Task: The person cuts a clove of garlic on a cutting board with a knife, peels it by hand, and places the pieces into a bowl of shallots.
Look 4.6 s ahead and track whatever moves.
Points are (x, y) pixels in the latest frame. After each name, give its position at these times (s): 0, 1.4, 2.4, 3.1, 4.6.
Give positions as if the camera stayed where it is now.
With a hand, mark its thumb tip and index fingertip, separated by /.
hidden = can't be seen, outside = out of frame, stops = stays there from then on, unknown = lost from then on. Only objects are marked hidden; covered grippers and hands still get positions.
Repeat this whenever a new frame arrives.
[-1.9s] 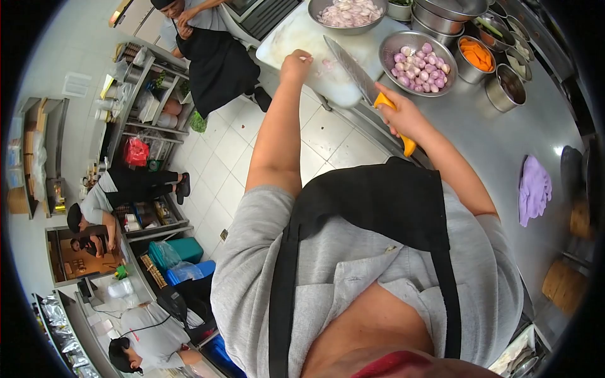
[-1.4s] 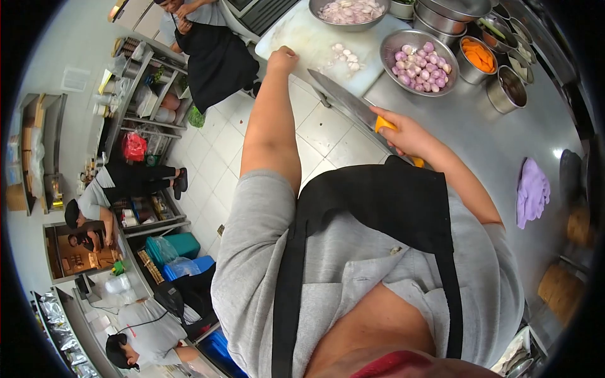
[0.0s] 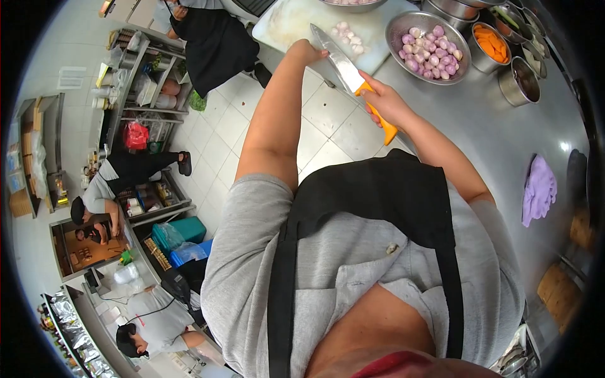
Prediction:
chef's knife with yellow handle: (353, 79) (392, 98) (387, 81) (335, 83) (399, 19)
left hand: (329, 52)/(308, 52) (331, 46)/(333, 41) (306, 25)/(301, 23) (319, 30)/(300, 25) outside
right hand: (363, 92)/(360, 74) (421, 137)/(419, 106) (397, 104)/(392, 92) (347, 98)/(339, 88) (418, 37)/(413, 20)

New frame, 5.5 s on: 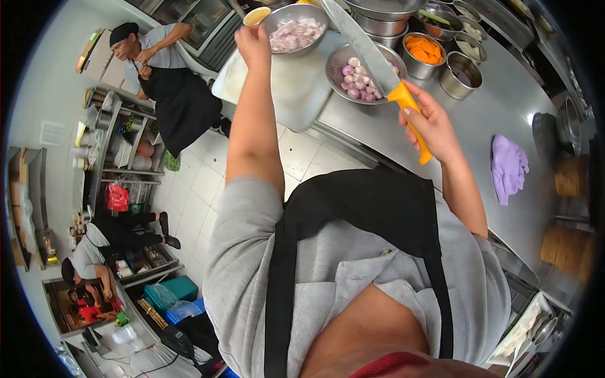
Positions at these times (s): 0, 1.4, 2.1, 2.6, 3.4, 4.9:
chef's knife with yellow handle: (386, 78) (314, 110) (312, 118) (306, 114) (296, 107) (295, 106)
peeled shallot: hidden (257, 92) (275, 93) stops
left hand: (264, 23)/(258, 27) (260, 94)/(252, 88) (273, 88)/(272, 88) stops
right hand: (405, 109)/(401, 84) (338, 128)/(326, 105) (326, 132)/(317, 111) (323, 130)/(312, 107) (311, 120)/(299, 98) (309, 118)/(298, 98)

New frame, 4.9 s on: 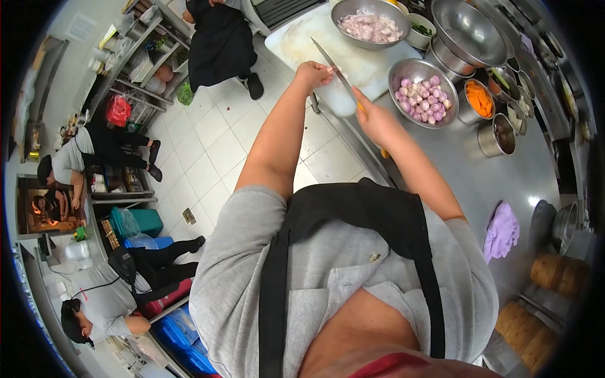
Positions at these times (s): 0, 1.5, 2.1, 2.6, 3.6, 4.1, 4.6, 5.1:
chef's knife with yellow handle: (351, 92) (353, 90) (365, 88) (354, 96) (350, 90) (347, 87) (346, 86) (351, 94)
right hand: (359, 109)/(356, 85) (361, 108)/(359, 82) (371, 106)/(370, 83) (362, 112)/(360, 90) (361, 108)/(356, 86) (354, 102)/(351, 80) (351, 97)/(349, 75) (361, 114)/(358, 91)

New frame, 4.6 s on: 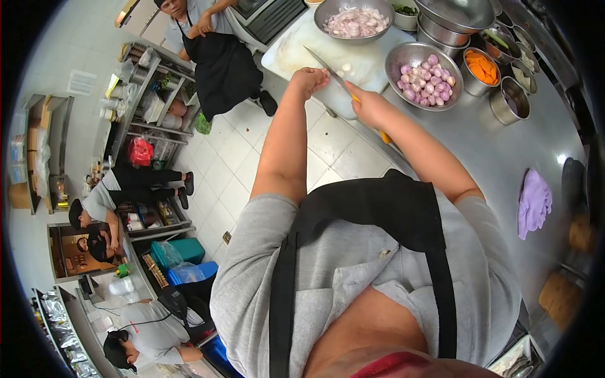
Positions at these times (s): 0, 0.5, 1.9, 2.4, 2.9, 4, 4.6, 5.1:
chef's knife with yellow handle: (346, 89) (352, 95) (352, 96) (356, 91) (364, 102) (361, 110) (357, 103) (354, 103)
left hand: (327, 67)/(324, 69) (327, 68)/(323, 70) (324, 67)/(323, 70) (325, 71)/(322, 71) (328, 78)/(310, 83) stops
right hand: (353, 98)/(347, 76) (366, 113)/(358, 91) (366, 112)/(357, 89) (367, 103)/(360, 82) (379, 106)/(373, 94) (376, 120)/(369, 105) (370, 109)/(366, 96) (367, 109)/(363, 96)

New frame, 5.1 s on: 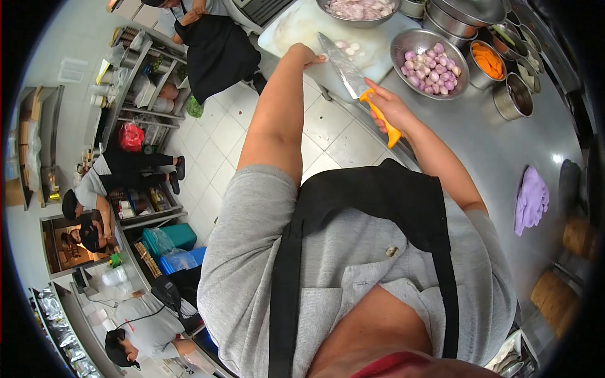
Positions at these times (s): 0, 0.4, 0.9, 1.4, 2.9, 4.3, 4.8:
chef's knife with yellow handle: (356, 86) (354, 89) (370, 97) (371, 87) (352, 87) (354, 87) (368, 88)
left hand: (328, 59)/(306, 61) (328, 59)/(306, 62) (324, 58)/(306, 61) (319, 45)/(310, 42) (294, 48)/(291, 54) (328, 61)/(305, 56) (325, 55)/(311, 56)
right hand: (370, 93)/(366, 80) (367, 96)/(363, 83) (388, 105)/(379, 90) (387, 97)/(381, 80) (366, 92)/(361, 80) (365, 94)/(361, 80) (380, 99)/(375, 82)

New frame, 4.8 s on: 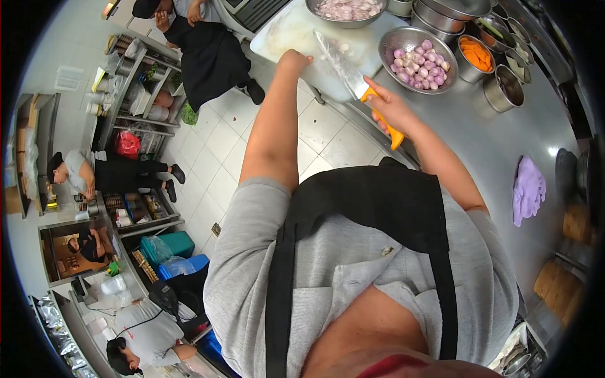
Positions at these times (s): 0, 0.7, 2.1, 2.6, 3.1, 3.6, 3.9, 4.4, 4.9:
chef's knife with yellow handle: (358, 86) (359, 78) (456, 70) (392, 75) (350, 65) (379, 51) (368, 82) (353, 89) (351, 91)
peeled shallot: hidden hidden hidden (314, 45) hidden hidden hidden (305, 69) (309, 63)
left hand: (316, 57)/(302, 59) (354, 77)/(363, 70) (418, 59)/(418, 50) (320, 45)/(311, 45) (319, 51)/(312, 44) (329, 32)/(325, 29) (322, 63)/(312, 56) (310, 68)/(301, 65) (311, 58)/(303, 59)
right hand: (370, 96)/(364, 80) (378, 94)/(377, 80) (463, 100)/(465, 83) (411, 99)/(405, 77) (367, 80)/(360, 65) (393, 75)/(389, 52) (383, 101)/(378, 79) (367, 101)/(361, 78) (368, 110)/(359, 87)

